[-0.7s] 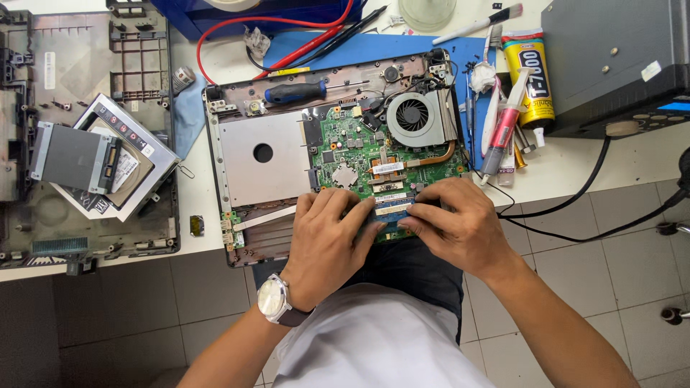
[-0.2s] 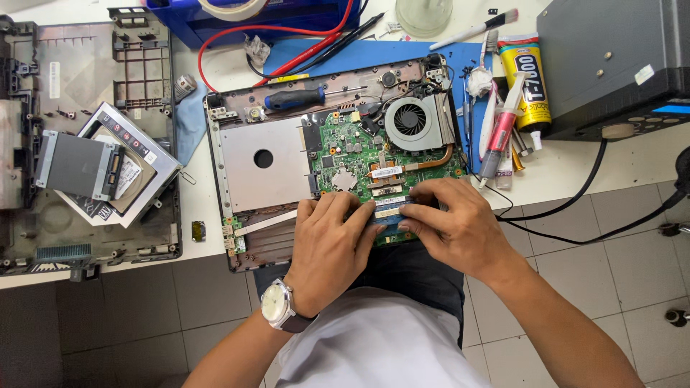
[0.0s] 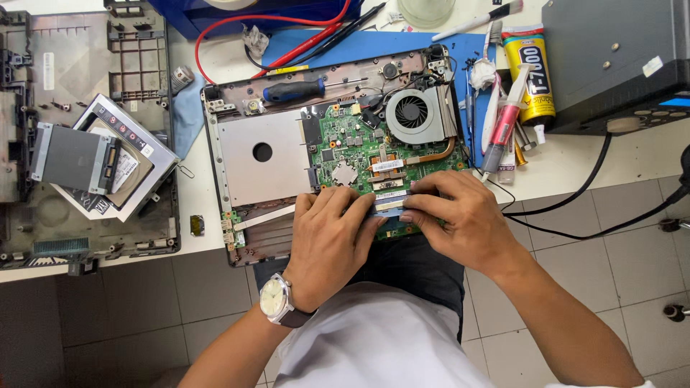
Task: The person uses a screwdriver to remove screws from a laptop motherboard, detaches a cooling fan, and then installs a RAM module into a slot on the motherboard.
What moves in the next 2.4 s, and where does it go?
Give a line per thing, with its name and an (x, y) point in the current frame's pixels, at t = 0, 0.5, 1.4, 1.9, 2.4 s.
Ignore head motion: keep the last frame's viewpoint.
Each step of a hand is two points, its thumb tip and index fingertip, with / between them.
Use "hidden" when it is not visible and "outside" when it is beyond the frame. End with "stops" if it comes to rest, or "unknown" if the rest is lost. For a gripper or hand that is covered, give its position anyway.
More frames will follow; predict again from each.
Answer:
left hand: (383, 216)/(374, 200) (374, 223)/(376, 220) (375, 225)/(374, 220) (378, 233)/(371, 220) (357, 220)/(341, 226)
right hand: (405, 207)/(401, 205) (401, 213)/(402, 212) (402, 213)/(401, 210) (393, 214)/(394, 191) (363, 230)/(368, 227)

